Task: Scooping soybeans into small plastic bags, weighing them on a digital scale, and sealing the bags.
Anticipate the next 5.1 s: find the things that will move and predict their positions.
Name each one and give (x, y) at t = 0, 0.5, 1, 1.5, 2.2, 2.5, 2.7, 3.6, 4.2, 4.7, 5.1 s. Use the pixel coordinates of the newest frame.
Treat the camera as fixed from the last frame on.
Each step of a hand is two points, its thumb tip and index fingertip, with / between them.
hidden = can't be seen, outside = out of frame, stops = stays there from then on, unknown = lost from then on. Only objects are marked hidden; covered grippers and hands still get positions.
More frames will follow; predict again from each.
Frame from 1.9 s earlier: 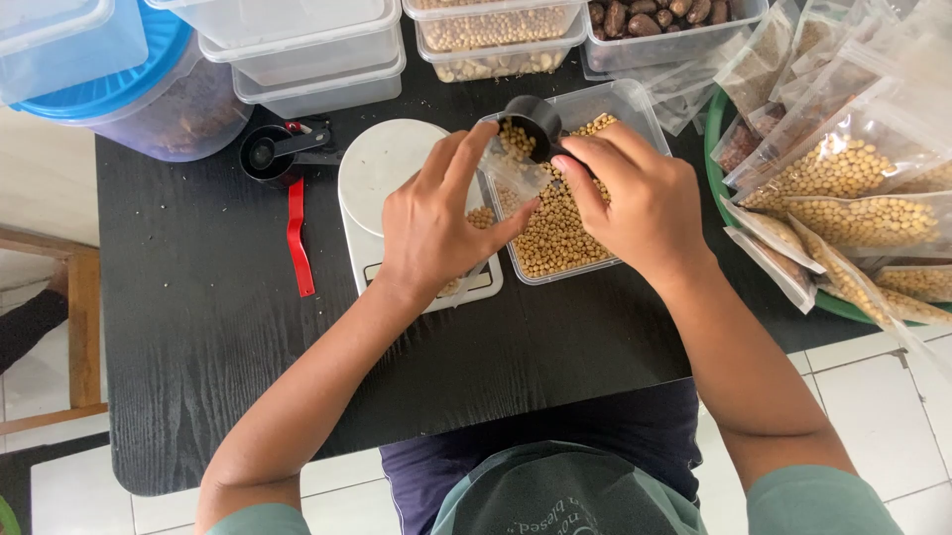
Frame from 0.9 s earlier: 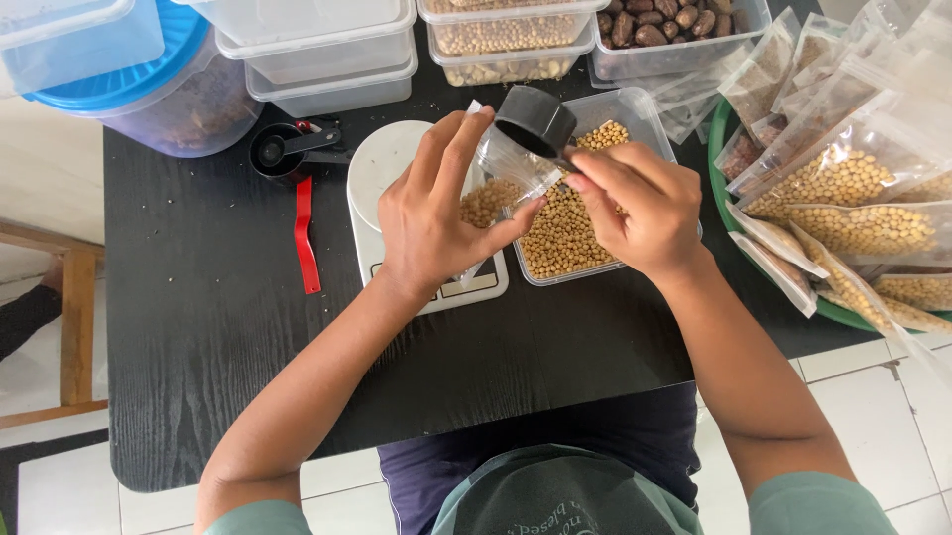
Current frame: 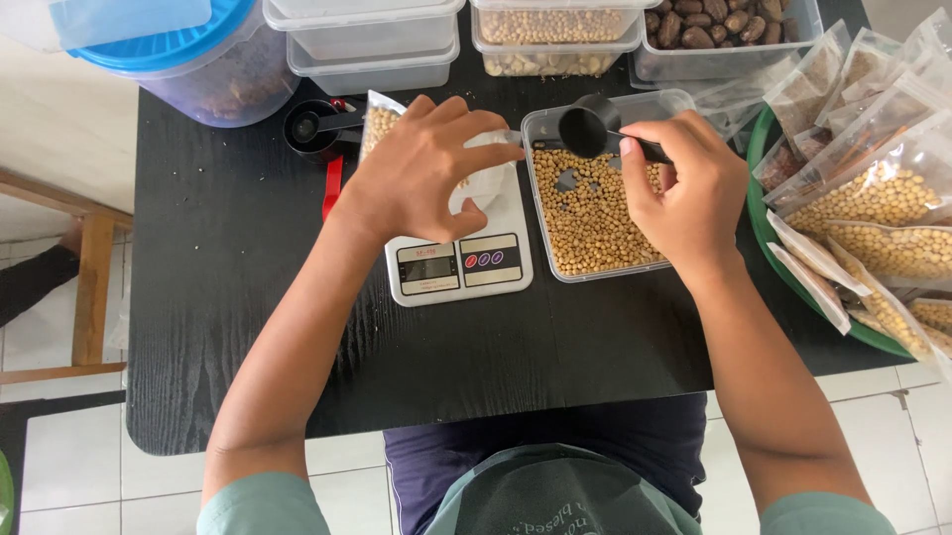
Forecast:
small clear zip bag of soybeans: (416, 149) (416, 152) (450, 179) (450, 179) (450, 179) (450, 179) (450, 179) (448, 180) (444, 157) (455, 165) (450, 150)
black measuring scoop: (598, 129) (595, 130) (559, 171) stops
left hand: (470, 201)/(515, 157) (466, 217)/(525, 181) (447, 145)/(477, 127) (432, 180)/(442, 175) (433, 177)/(436, 173) (402, 150)/(405, 139) (414, 154)/(414, 145) (463, 210)/(464, 163) (424, 155)/(434, 157) (463, 219)/(439, 175) (453, 228)/(434, 203)
right hand: (633, 138)/(625, 137) (631, 136)/(623, 134) (639, 137)/(646, 142) (522, 233)/(518, 231) (526, 235)/(509, 204) (523, 238)/(501, 204) (525, 239)/(499, 205) (523, 240)/(485, 215) (526, 227)/(536, 165) (524, 243)/(518, 194) (523, 246)/(531, 182)

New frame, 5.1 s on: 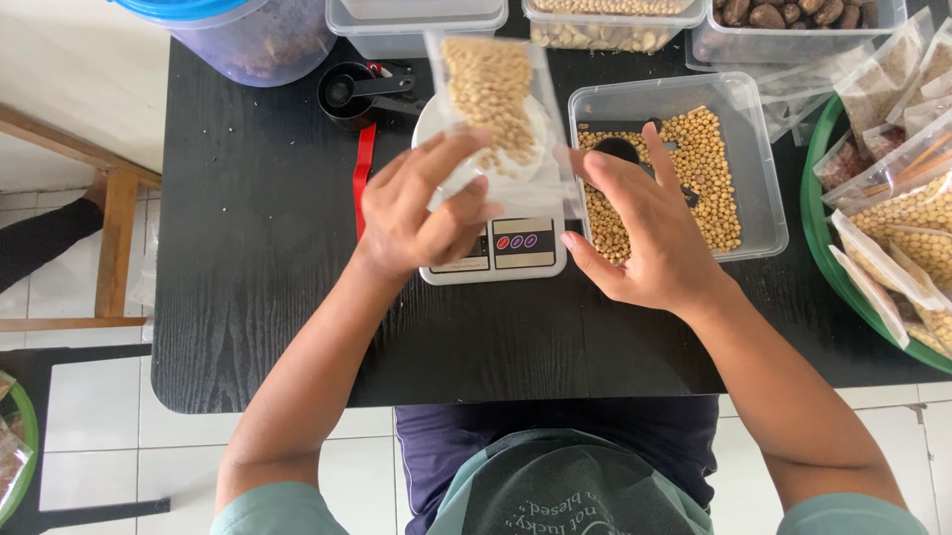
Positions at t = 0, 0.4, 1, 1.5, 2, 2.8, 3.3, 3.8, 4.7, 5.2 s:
small clear zip bag of soybeans: (503, 125) (528, 143) (497, 132) (493, 134) (489, 133) (487, 140) (487, 140) (487, 140) (491, 136) (511, 150)
left hand: (498, 209)/(480, 181) (521, 236)/(499, 204) (492, 196)/(468, 176) (488, 184)/(458, 181) (490, 185)/(458, 180) (477, 211)/(435, 186) (485, 162)/(437, 192) (481, 159)/(436, 188) (441, 162)/(461, 132) (500, 167)/(511, 135)
right hand: (564, 232)/(586, 166) (569, 243)/(555, 188) (550, 192)/(522, 148) (532, 208)/(511, 155) (530, 206)/(507, 148) (538, 195)/(525, 158) (536, 199)/(524, 170) (532, 206)/(527, 164) (535, 209)/(522, 175) (590, 143)/(572, 147)

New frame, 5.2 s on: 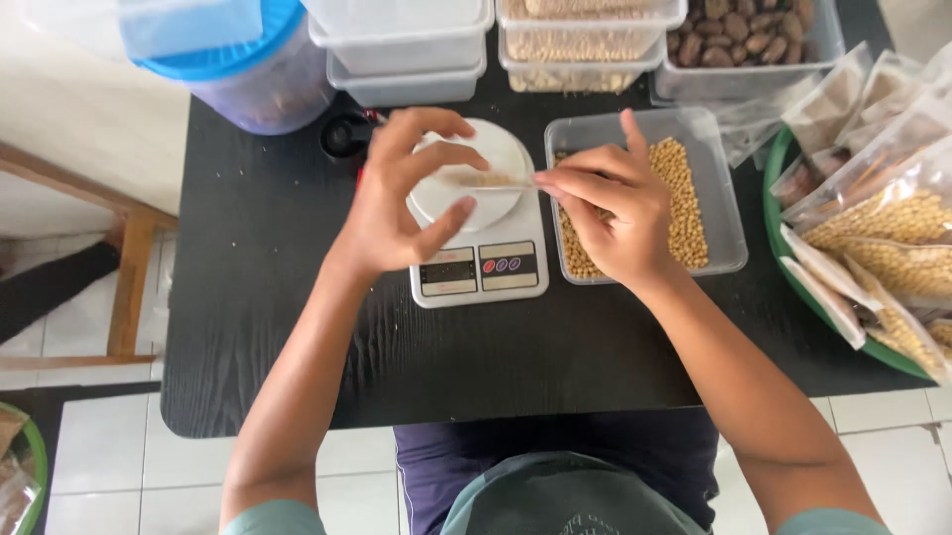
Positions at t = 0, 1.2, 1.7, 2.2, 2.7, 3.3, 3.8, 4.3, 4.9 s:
small clear zip bag of soybeans: (485, 181) (568, 174) (566, 176) (568, 176) (569, 188) (580, 199) (562, 177) (553, 181) (549, 181)
black measuring scoop: (632, 206) (632, 206) (632, 206) (632, 206) (632, 206) hidden hidden (625, 186) (625, 184)
left hand: (474, 196)/(483, 169) (588, 234)/(586, 121) (585, 229)/(583, 122) (588, 227)/(580, 122) (592, 244)/(585, 137) (610, 260)/(599, 144) (599, 229)/(572, 123) (595, 226)/(561, 125) (586, 222)/(554, 127)
right hand: (556, 173)/(540, 177) (609, 194)/(618, 176) (596, 198)/(622, 160) (602, 194)/(621, 152) (602, 208)/(613, 162) (582, 248)/(605, 208) (633, 170)/(654, 149) (606, 200)/(619, 193) (608, 191)/(607, 186)

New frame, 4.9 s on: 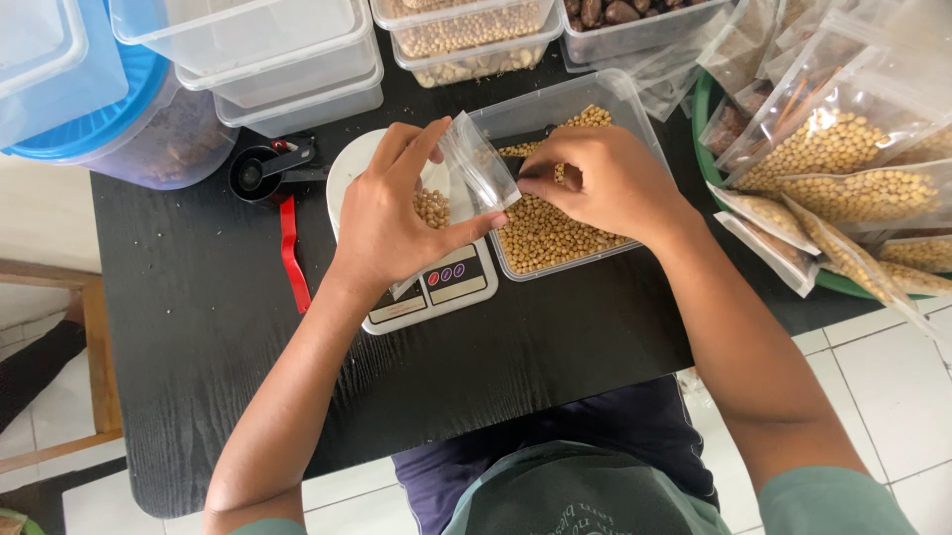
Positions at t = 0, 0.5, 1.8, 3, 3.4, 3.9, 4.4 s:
small clear zip bag of soybeans: (455, 187) (461, 192) (467, 197) (347, 188) (396, 198) (323, 185) (357, 181)
black measuring scoop: (538, 171) (543, 183) (520, 142) (571, 187) stops
left hand: (504, 221)/(449, 128) (507, 224)/(455, 128) (518, 215)/(453, 133) (306, 147)/(341, 105) (325, 145)/(350, 164) (262, 212)/(273, 155) (363, 250)/(346, 206)
right hand: (526, 180)/(525, 174) (539, 155)/(550, 177) (550, 184)/(557, 179) (529, 144)/(548, 131) (416, 188)/(411, 127) (368, 182)/(360, 180) (414, 244)/(376, 207)

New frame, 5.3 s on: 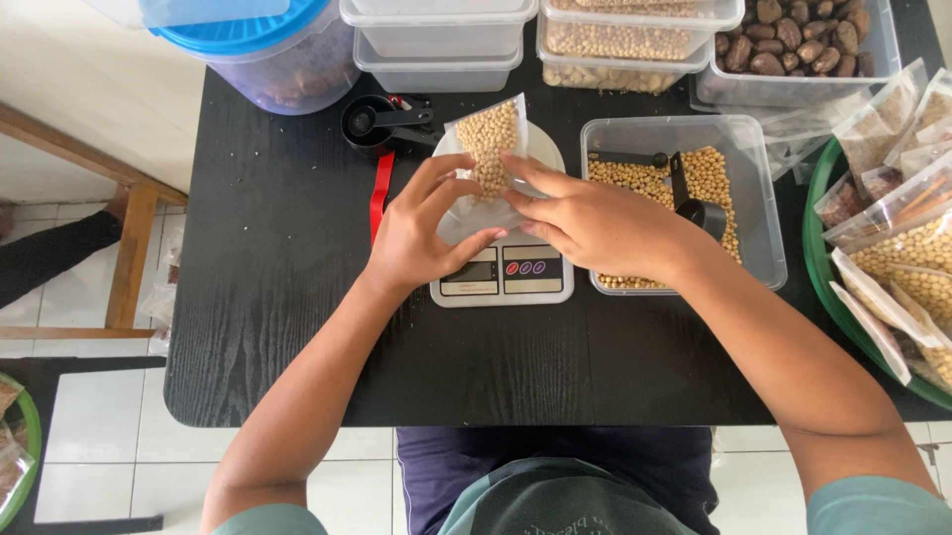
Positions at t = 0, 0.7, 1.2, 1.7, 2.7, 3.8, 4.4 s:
small clear zip bag of soybeans: (485, 163) (493, 171) (493, 171) (493, 171) (493, 171) (489, 270) (483, 227)
left hand: (503, 228)/(480, 195) (461, 179)/(457, 177) (480, 196)/(475, 191) (491, 206)/(486, 199) (494, 209)/(487, 205) (435, 315)/(525, 194) (471, 274)/(492, 173)
right hand: (530, 232)/(513, 210) (547, 212)/(539, 169) (539, 221)/(531, 183) (534, 231)/(525, 196) (528, 251)/(517, 200) (540, 220)/(524, 219) (522, 219)/(526, 196)

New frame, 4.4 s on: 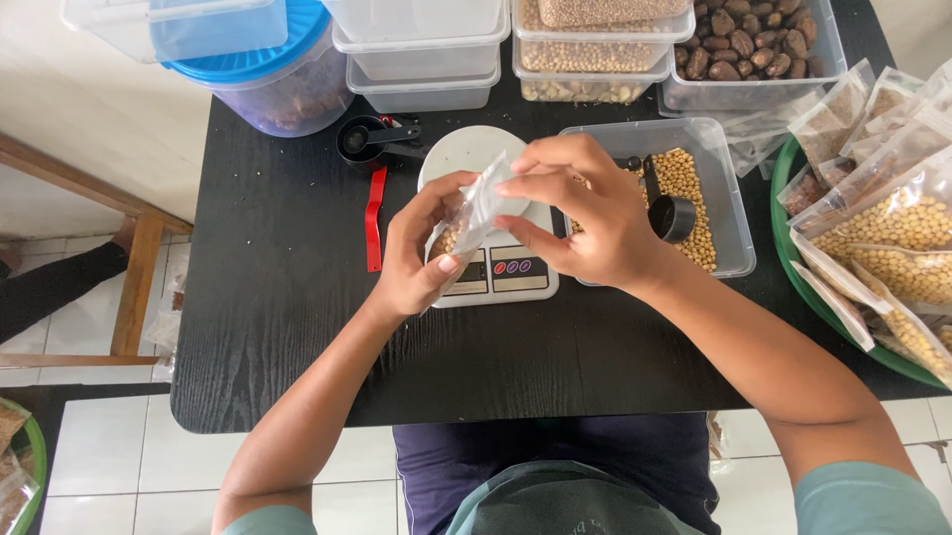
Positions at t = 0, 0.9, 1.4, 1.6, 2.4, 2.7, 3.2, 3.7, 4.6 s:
small clear zip bag of soybeans: (467, 223) (470, 237) (474, 239) (473, 240) (572, 145) (562, 159) (570, 168) stops
black measuring scoop: (669, 214) (669, 214) (669, 214) (669, 214) hidden hidden (658, 175) (674, 154) (638, 177)
left hand: (458, 265)/(475, 175) (489, 296)/(482, 175) (494, 289)/(485, 182) (496, 297)/(489, 189) (601, 190)/(587, 100) (590, 198)/(569, 116) (594, 209)/(578, 126) (602, 222)/(585, 135) (598, 209)/(581, 135)
right hand: (501, 211)/(501, 188) (496, 219)/(505, 205) (504, 240)/(507, 231) (504, 265)/(518, 256) (640, 190)/(649, 174) (642, 188)/(630, 170) (654, 192)/(657, 162) (655, 151)/(672, 146) (660, 144)/(651, 157)

